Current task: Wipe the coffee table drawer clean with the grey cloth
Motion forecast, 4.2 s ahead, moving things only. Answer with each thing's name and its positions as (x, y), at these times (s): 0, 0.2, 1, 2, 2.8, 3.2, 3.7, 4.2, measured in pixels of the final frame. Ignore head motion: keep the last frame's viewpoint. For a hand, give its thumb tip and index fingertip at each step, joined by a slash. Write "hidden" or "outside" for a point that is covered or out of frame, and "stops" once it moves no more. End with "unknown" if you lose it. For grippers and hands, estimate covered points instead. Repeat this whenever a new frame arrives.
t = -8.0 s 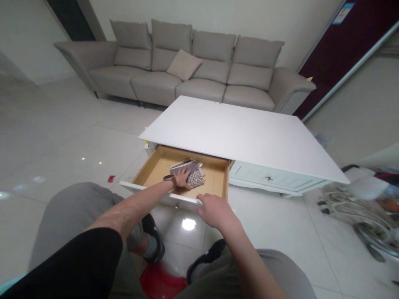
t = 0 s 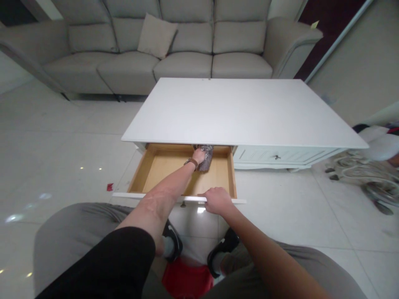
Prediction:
grey patterned cloth: hidden (186, 155) hidden (171, 155) (217, 156) (217, 157) (158, 157) (183, 161)

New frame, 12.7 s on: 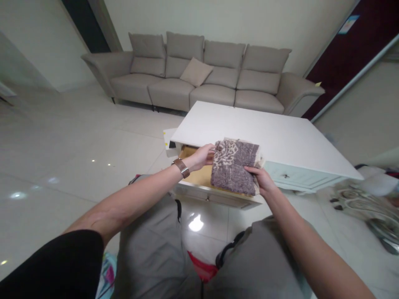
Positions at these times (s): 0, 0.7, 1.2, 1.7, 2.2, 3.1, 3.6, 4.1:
grey patterned cloth: (236, 166) (247, 183) (243, 170) (244, 169) (247, 186) (243, 169) (243, 169) (246, 186)
right hand: (244, 169)/(243, 161) (248, 195)/(240, 191) (242, 172)/(240, 172) (241, 175)/(242, 174) (244, 193)/(244, 193) (241, 174)/(241, 172) (241, 176)/(241, 175) (244, 196)/(242, 194)

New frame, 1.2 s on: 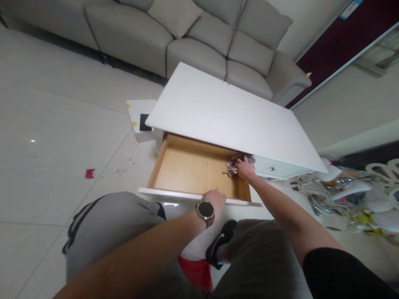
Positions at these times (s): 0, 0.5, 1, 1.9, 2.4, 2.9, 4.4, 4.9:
grey patterned cloth: (239, 165) (239, 165) (245, 185) (238, 164) (239, 165) (242, 184) (240, 175) (240, 182)
right hand: (239, 168)/(235, 167) (237, 171)/(236, 169) (242, 193)/(240, 192) (236, 170)/(235, 166) (236, 172)/(235, 170) (241, 195)/(237, 192) (238, 184)/(236, 181) (241, 190)/(237, 187)

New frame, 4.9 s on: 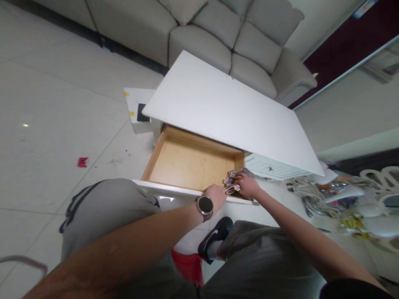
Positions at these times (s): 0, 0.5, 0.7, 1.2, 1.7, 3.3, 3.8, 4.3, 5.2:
grey patterned cloth: (237, 180) (238, 161) (239, 163) (232, 159) (215, 163) (177, 152) (219, 164) (221, 174) (223, 180)
right hand: (238, 188)/(234, 185) (235, 164)/(232, 163) (234, 166)/(233, 166) (237, 162)/(232, 158) (223, 173)/(220, 159) (161, 159)/(166, 144) (210, 172)/(211, 157) (223, 187)/(214, 169) (231, 194)/(216, 176)

